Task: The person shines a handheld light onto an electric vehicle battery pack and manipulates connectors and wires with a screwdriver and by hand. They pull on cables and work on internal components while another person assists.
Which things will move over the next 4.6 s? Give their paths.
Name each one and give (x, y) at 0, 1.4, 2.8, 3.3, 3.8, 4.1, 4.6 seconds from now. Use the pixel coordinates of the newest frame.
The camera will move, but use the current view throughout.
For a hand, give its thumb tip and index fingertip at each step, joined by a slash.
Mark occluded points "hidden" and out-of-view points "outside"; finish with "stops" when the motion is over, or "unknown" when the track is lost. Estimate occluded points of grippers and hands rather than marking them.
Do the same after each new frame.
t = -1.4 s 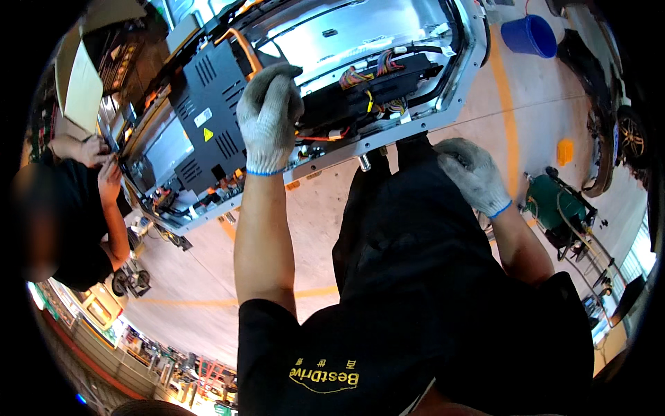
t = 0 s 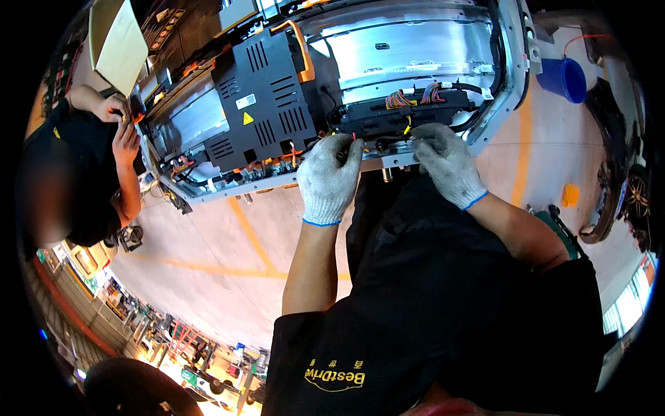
black-handled screwdriver: (341, 156) (321, 178) stops
orange cable with black connector: (353, 138) (327, 159) stops
left hand: (356, 143)/(345, 141) (340, 173)/(334, 163) stops
right hand: (414, 142)/(416, 130) (412, 139)/(419, 132) (394, 131)/(390, 111) (426, 152)/(434, 141) (418, 145)/(431, 140) (419, 144)/(430, 143) (409, 143)/(417, 131)

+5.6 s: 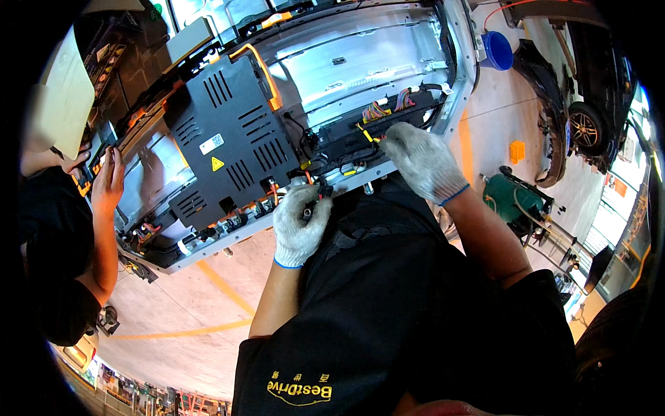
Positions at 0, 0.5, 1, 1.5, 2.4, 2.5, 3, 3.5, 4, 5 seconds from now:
orange cable with black connector: (316, 185) (318, 186) (320, 189) (322, 192) (332, 194) (333, 192) (319, 189) (318, 188) (319, 187) (345, 160)
multicolored wire bundle with yellow tag: (375, 140) (375, 140) (381, 140) (381, 140) (380, 134) (381, 133) (396, 133) (391, 135) (382, 134) (392, 131)
left hand: (326, 201)/(316, 193) (327, 202)/(317, 193) (330, 203)/(319, 195) (333, 203)/(323, 194) (336, 201)/(325, 193) (336, 201)/(326, 193) (329, 201)/(319, 191) (326, 200)/(317, 191) (328, 199)/(318, 191) (347, 169)/(337, 162)
right hand: (387, 143)/(394, 143) (384, 144)/(392, 139) (388, 150)/(395, 135) (392, 148)/(391, 137) (389, 138)/(387, 130) (387, 139)/(387, 130) (412, 141)/(421, 126) (399, 144)/(404, 123) (398, 131)/(408, 120) (399, 165)/(401, 148)

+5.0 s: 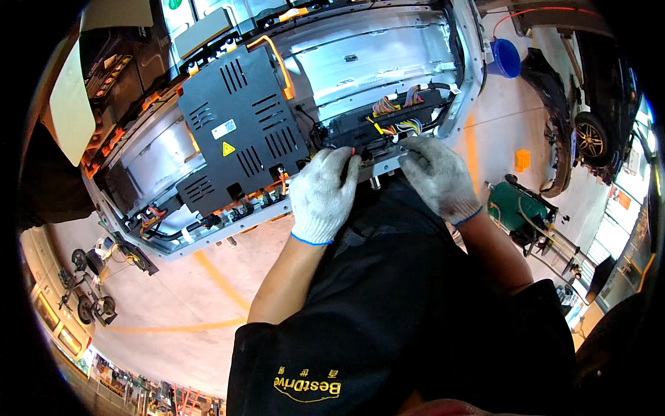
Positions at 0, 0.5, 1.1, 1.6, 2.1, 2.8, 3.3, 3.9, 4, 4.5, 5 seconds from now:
black-handled screwdriver: hidden hidden hidden (298, 206) (309, 202) hidden hidden hidden hidden (329, 190) (394, 206)
left hand: (355, 160)/(345, 154) (355, 165)/(352, 153) (341, 174)/(339, 161) (313, 189)/(308, 178) (321, 189)/(318, 180) (351, 158)/(344, 148) (351, 161)/(347, 153) (352, 158)/(349, 151) (353, 158)/(349, 151) (340, 173)/(334, 158) (353, 195)/(344, 181)
right hand: (406, 159)/(409, 143) (368, 158)/(366, 135) (370, 166)/(359, 149) (379, 149)/(377, 140) (369, 139)/(369, 129) (376, 150)/(368, 137) (377, 146)/(365, 135) (379, 146)/(365, 131) (383, 151)/(365, 133) (399, 185)/(384, 161) (412, 216)/(408, 199)

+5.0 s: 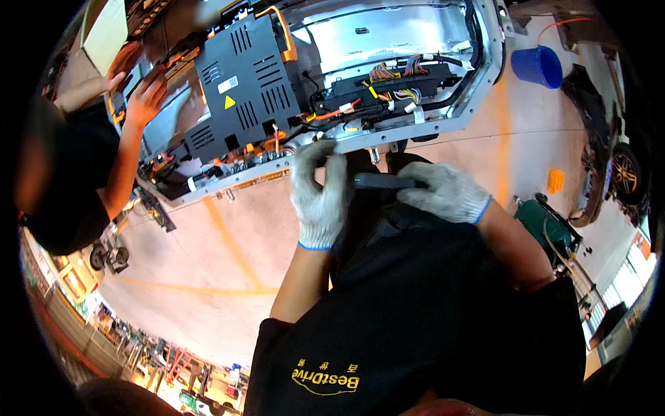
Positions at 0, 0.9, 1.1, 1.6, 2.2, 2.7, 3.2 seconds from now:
black-handled screwdriver: (387, 181) (481, 161) (480, 158) (481, 158) (466, 190) (440, 156) (443, 131)
left hand: (338, 160)/(331, 145) (377, 124)/(355, 102) (380, 102)/(359, 70) (402, 101)/(363, 57) (462, 199)/(453, 171) (435, 168)/(429, 153) (453, 145)/(440, 123)
right hand: (403, 194)/(405, 178) (485, 176)/(484, 171) (485, 175)/(484, 168) (486, 172)/(484, 167) (473, 195)/(468, 178) (451, 134)/(444, 129) (474, 99)/(459, 92)

